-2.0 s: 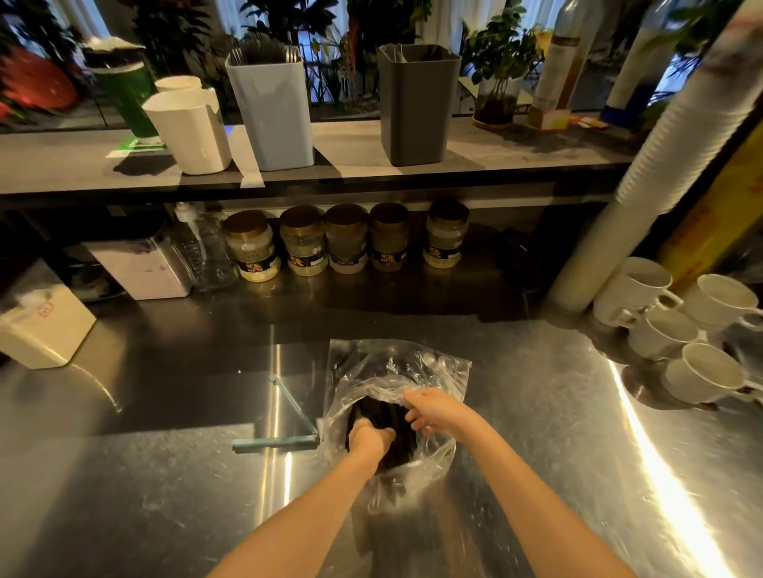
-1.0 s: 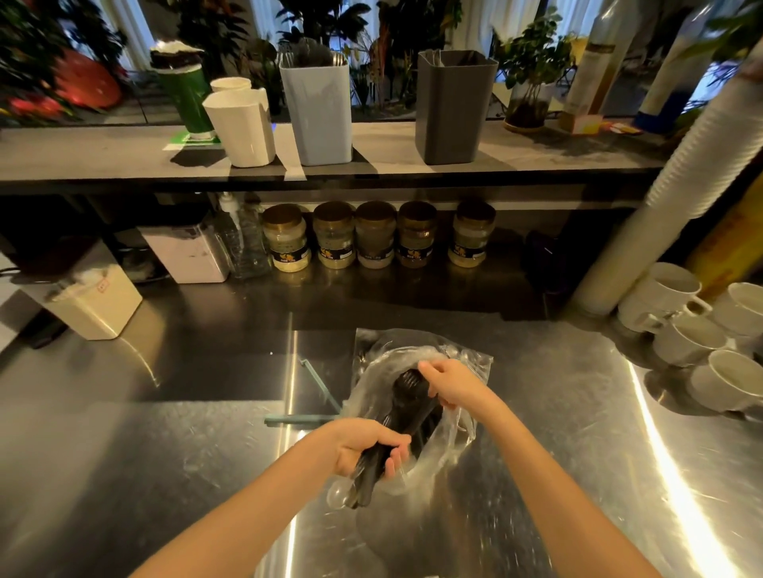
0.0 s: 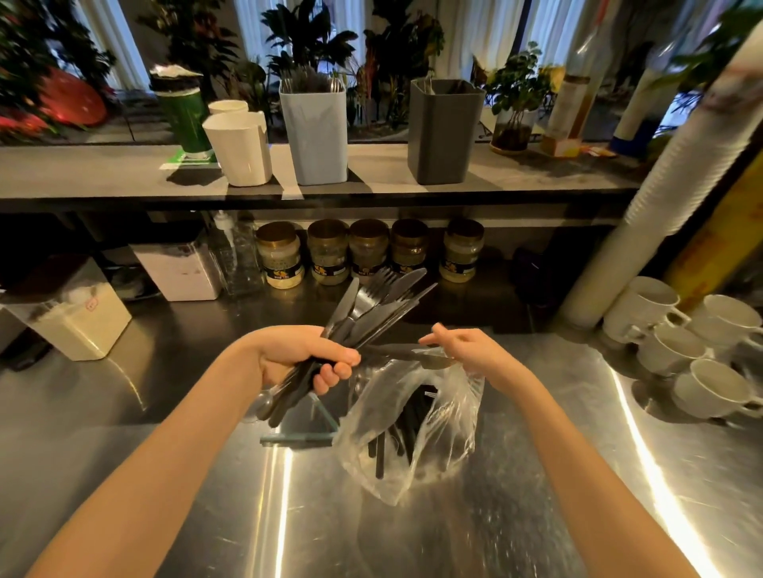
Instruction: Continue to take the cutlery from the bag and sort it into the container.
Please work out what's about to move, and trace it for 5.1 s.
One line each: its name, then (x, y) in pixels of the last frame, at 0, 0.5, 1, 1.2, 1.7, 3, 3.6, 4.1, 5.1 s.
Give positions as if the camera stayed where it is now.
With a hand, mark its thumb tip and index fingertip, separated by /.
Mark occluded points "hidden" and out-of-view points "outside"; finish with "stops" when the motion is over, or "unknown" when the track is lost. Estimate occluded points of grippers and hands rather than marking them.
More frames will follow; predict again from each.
bunch of black plastic knives: (340, 340) (310, 303) (353, 293) (363, 269) (405, 290) (417, 312) (453, 319) (446, 313) (460, 323)
bunch of black plastic forks: (334, 340) (298, 311) (349, 299) (356, 284) (387, 313) (387, 328) (393, 344) (392, 350) (384, 332)
clear plastic spoon: (269, 400) (243, 377) (300, 357) (315, 361) hidden hidden hidden (374, 415) (378, 418)
left hand: (360, 362)/(356, 364) (332, 320)/(326, 323) (370, 326)/(365, 320) (378, 312)/(378, 306) (413, 327)/(419, 320) (410, 340)/(416, 336) (419, 349)/(425, 355) (418, 348)/(429, 355) (404, 322)/(408, 343)
right hand: (431, 329)/(419, 345) (412, 336)/(407, 335) (386, 300)/(397, 293) (391, 267)/(413, 211) (404, 293)/(385, 310) (427, 302)/(404, 312) (447, 295)/(442, 305) (423, 303)/(418, 306) (430, 310)/(433, 317)

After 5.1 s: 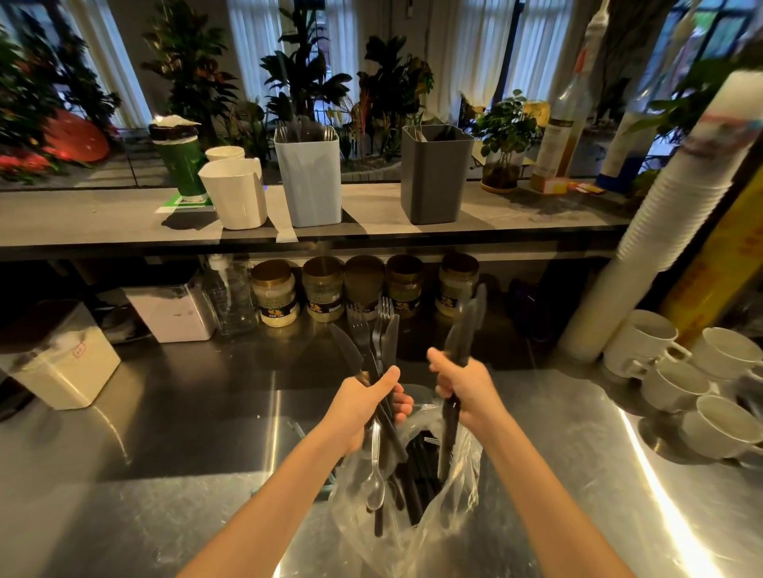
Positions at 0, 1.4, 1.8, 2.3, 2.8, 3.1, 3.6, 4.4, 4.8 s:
bunch of black plastic knives: (458, 369) (420, 356) (429, 366) (450, 356) (460, 353) (469, 339) (471, 329) (426, 245) (426, 153)
bunch of black plastic forks: (379, 381) (391, 368) (393, 379) (385, 375) (364, 373) (373, 387) (376, 349) (406, 206) (401, 103)
left hand: (400, 371)/(405, 392) (394, 368)/(403, 369) (409, 399)/(410, 391) (406, 373)/(405, 388) (376, 363)/(390, 381) (381, 377)/(377, 383) (391, 349)/(384, 353) (447, 221)/(429, 238) (434, 126)/(425, 129)
right hand: (426, 356)/(429, 363) (377, 353)/(392, 350) (398, 363)/(401, 362) (433, 344)/(423, 349) (452, 334)/(445, 344) (472, 321)/(456, 332) (446, 315)/(448, 319) (424, 278)/(430, 271) (418, 170)/(426, 166)

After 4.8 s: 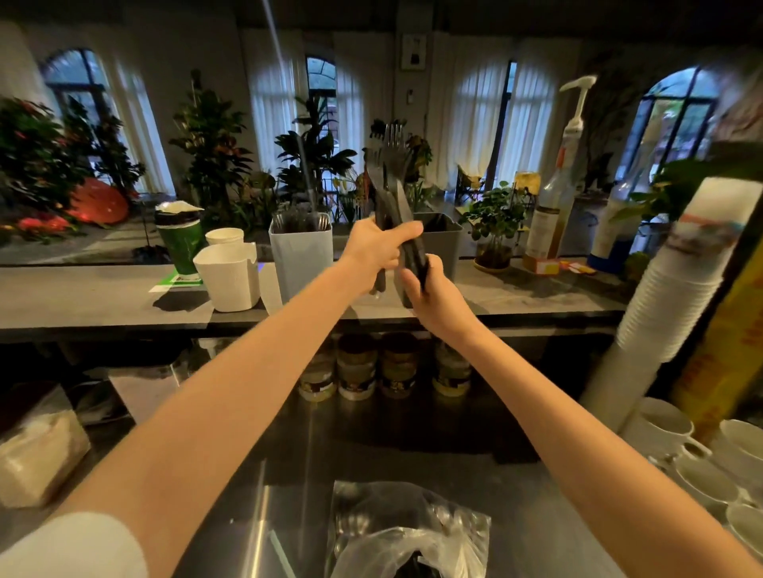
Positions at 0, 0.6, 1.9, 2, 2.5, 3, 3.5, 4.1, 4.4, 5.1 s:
bunch of black plastic knives: (412, 250) (433, 187) hidden hidden (422, 223) stops
bunch of black plastic forks: (386, 209) (422, 85) (416, 219) (421, 221) (427, 291) (411, 353) (425, 371) (402, 377) (370, 360) (226, 191)
clear plastic spoon: hidden (389, 158) (381, 283) (381, 294) (366, 303) (361, 340) (375, 367) (350, 371) (339, 373) (214, 223)
left hand: (418, 228)/(410, 231) (442, 113)/(427, 122) (426, 231)/(417, 233) (420, 246)/(414, 252) (338, 246)/(364, 261) (333, 300)/(369, 321) (400, 362)/(384, 346) (382, 367)/(363, 352) (337, 368)/(340, 374) (217, 221)/(216, 221)
right hand: (403, 270)/(412, 264) (427, 156)/(424, 148) (407, 188)/(398, 196) (420, 194)/(415, 198) (390, 279)/(384, 298) (371, 346)/(370, 352) (378, 373)/(391, 385) (360, 372)/(363, 398) (337, 367)/(339, 383) (212, 211)/(216, 216)

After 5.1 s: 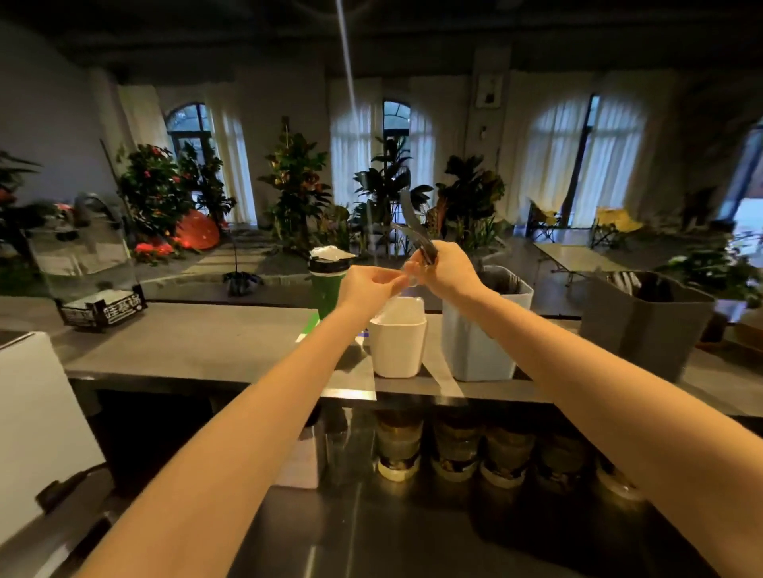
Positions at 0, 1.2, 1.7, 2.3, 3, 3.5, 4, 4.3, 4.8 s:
bunch of black plastic forks: (424, 244) (505, 355) (553, 388) (524, 269) (487, 240) (490, 259) (492, 280) stops
left hand: (410, 277)/(401, 276) (487, 325)/(486, 311) (506, 331)/(516, 321) (524, 221)/(515, 224) (477, 235)/(475, 227) (477, 274)/(482, 264) (489, 270)/(493, 266) (502, 262)/(497, 267) (649, 519)/(655, 541)
right hand: (406, 266)/(410, 272) (497, 306)/(478, 347) (535, 374)/(514, 406) (522, 264)/(505, 279) (480, 254)/(475, 257) (482, 256)/(486, 250) (495, 278)/(498, 279) (540, 273)/(537, 276) (669, 529)/(649, 543)

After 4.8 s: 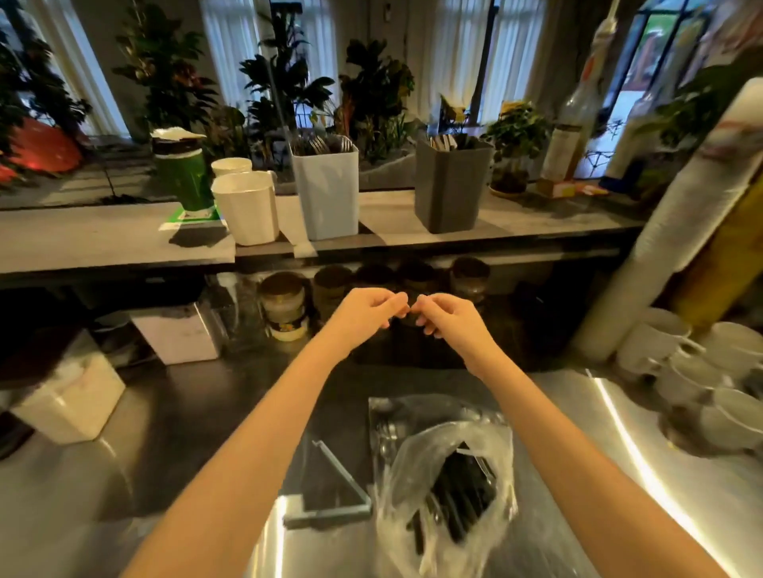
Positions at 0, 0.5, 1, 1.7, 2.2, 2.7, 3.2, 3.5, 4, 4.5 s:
clear plastic bag: (445, 491) (445, 491) (450, 484) (450, 476) (461, 491) (465, 486) (469, 494) (467, 494) (478, 502) (478, 504)
bunch of mixed black plastic cutlery: (459, 495) (459, 495) (465, 501) (475, 494) (485, 499) (487, 506) (487, 518) (486, 519) (485, 527) (478, 528)
left hand: (404, 292)/(411, 307) (460, 477)/(462, 498) (460, 487)/(442, 479) (480, 473)/(440, 480) (496, 488)/(455, 485) (479, 478)/(479, 483) (479, 489)/(486, 491) (475, 480)/(483, 484) (472, 491)/(476, 499) (465, 490)/(465, 494)
right hand: (419, 298)/(409, 310) (462, 468)/(461, 494) (480, 475)/(476, 486) (488, 514)/(472, 472) (493, 526)/(480, 477) (474, 511)/(468, 471) (480, 465)/(476, 479) (488, 437)/(466, 469) (476, 445)/(476, 485) (489, 559)/(491, 567)

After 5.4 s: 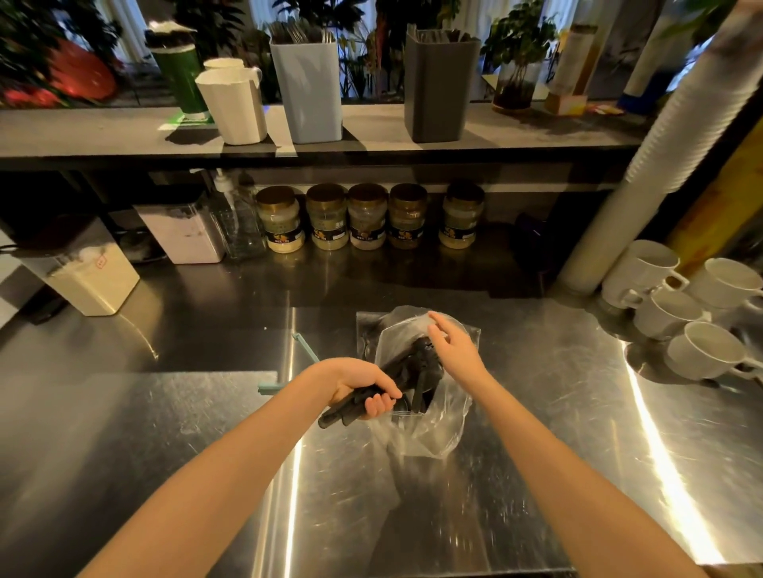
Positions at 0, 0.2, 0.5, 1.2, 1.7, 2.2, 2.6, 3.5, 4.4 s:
bunch of mixed black plastic cutlery: (379, 384) (376, 382) (375, 364) (391, 322) (379, 296) (397, 275) (408, 283) (428, 299) (438, 308)
left hand: (395, 400)/(392, 401) (384, 401)/(380, 403) (381, 388)/(377, 389) (391, 343)/(388, 342) (384, 315)/(377, 311) (414, 287)/(414, 285) (422, 298)/(421, 294) (430, 302)/(436, 306) (431, 280)/(428, 285)
right hand: (430, 325)/(428, 315) (447, 313)/(436, 319) (435, 316)/(424, 333) (474, 274)/(467, 279) (514, 267)/(505, 263) (439, 259)/(429, 263) (433, 252)/(433, 252) (421, 279)/(419, 277) (418, 297)/(408, 298)

